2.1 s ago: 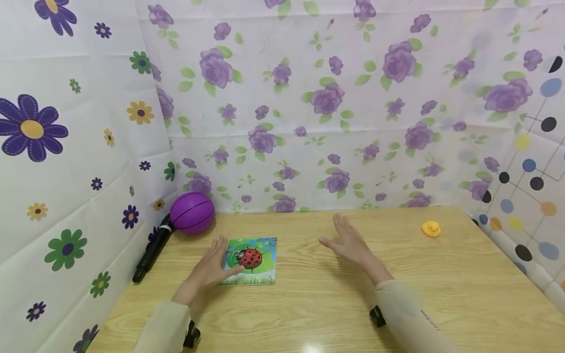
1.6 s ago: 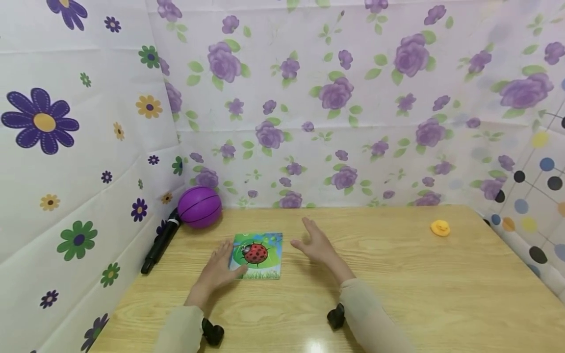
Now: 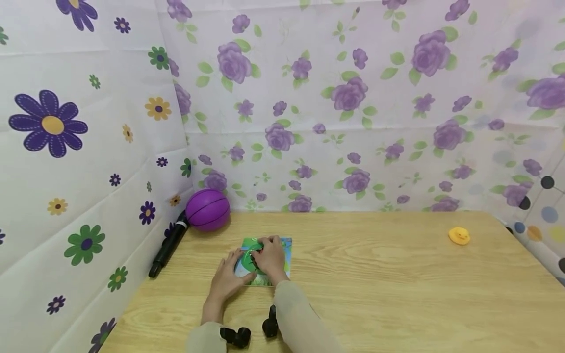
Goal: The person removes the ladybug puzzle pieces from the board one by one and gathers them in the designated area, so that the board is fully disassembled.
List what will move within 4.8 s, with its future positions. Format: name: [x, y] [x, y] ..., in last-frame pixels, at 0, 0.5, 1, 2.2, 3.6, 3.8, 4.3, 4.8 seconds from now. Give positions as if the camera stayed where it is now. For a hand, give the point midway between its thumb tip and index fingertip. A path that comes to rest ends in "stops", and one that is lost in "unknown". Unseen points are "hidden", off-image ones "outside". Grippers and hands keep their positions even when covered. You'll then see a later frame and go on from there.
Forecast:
green and blue corner puzzle piece: [251, 244] [251, 244] [251, 244] [250, 243] [334, 234] [334, 234] [335, 236] hidden
right hand: [253, 243] [252, 243] [253, 243] [253, 238] [336, 228] [336, 228] [338, 227] [316, 226]

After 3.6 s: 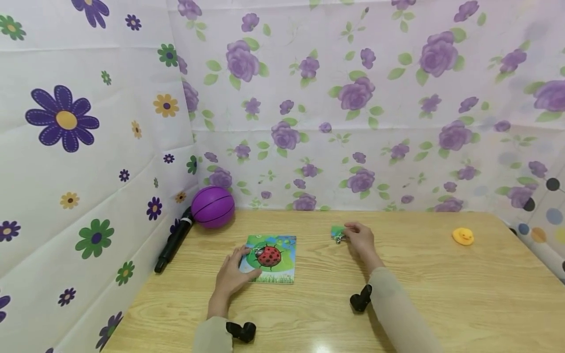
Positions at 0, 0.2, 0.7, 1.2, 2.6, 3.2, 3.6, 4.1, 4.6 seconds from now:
right hand: [340, 227] [340, 227] [342, 226] [320, 224] [259, 242] [259, 240] [263, 240] stops

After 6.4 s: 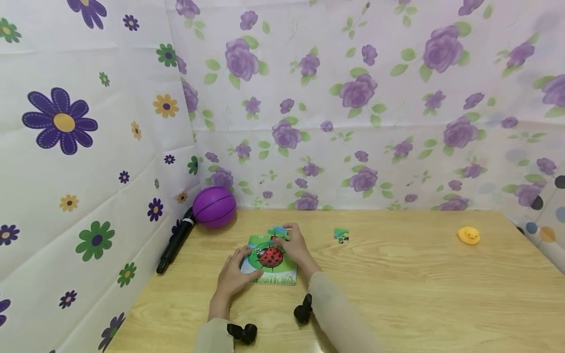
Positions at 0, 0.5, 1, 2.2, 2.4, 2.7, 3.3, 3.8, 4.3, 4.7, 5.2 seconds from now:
blue-green edge puzzle piece with red tab: [279, 232] [326, 227] [361, 233] [356, 234] stops
right hand: [276, 230] [320, 223] [355, 228] [355, 232] [355, 232] [354, 231] [348, 226] [296, 238] [279, 246] stops

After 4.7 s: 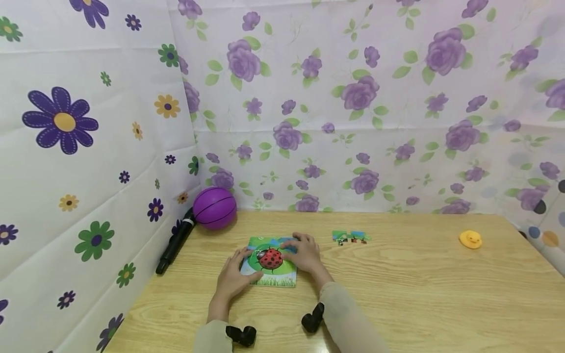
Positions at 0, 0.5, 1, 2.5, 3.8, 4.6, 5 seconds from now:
blue corner puzzle piece: [289, 244] [287, 245] [288, 245] [294, 243] [380, 239] stops
right hand: [278, 250] [278, 250] [278, 249] [291, 236] [377, 235] stops

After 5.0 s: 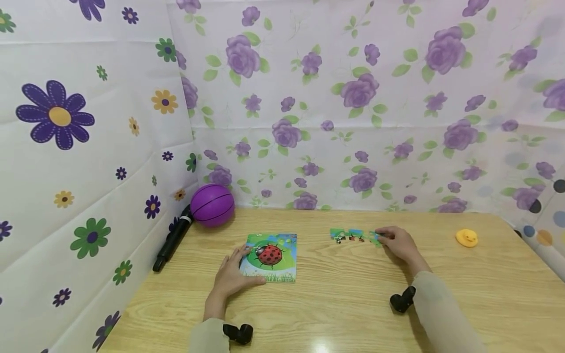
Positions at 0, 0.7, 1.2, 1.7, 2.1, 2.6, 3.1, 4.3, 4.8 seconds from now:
green puzzle piece with ladybug face: [254, 254] [254, 254] [254, 254] [254, 254] [255, 255] [255, 254] [256, 253] [268, 232] [323, 228]
right hand: [371, 233] [358, 223] [287, 236] [256, 248] [256, 249] [255, 251] [255, 251] [272, 228] [323, 223]

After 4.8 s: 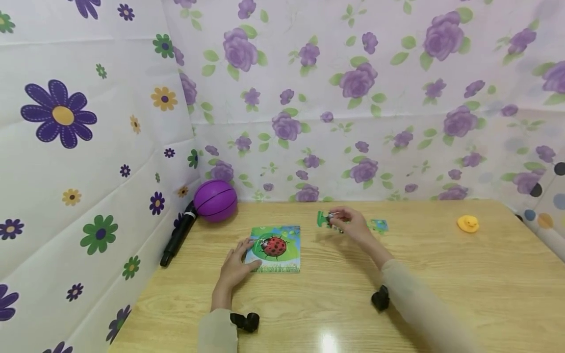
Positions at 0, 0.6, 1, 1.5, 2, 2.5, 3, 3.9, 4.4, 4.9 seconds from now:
green puzzle piece with ladybug face: [325, 220] [342, 235] stops
red black-spotted puzzle piece: [275, 246] [275, 246] [275, 246] [275, 246] [275, 246] [275, 246] [275, 246] [274, 245] [276, 241] [287, 236]
right hand: [325, 215] [340, 231] [343, 234] [343, 236] [344, 236] [332, 230] [277, 237] [272, 244] [275, 239] [285, 231]

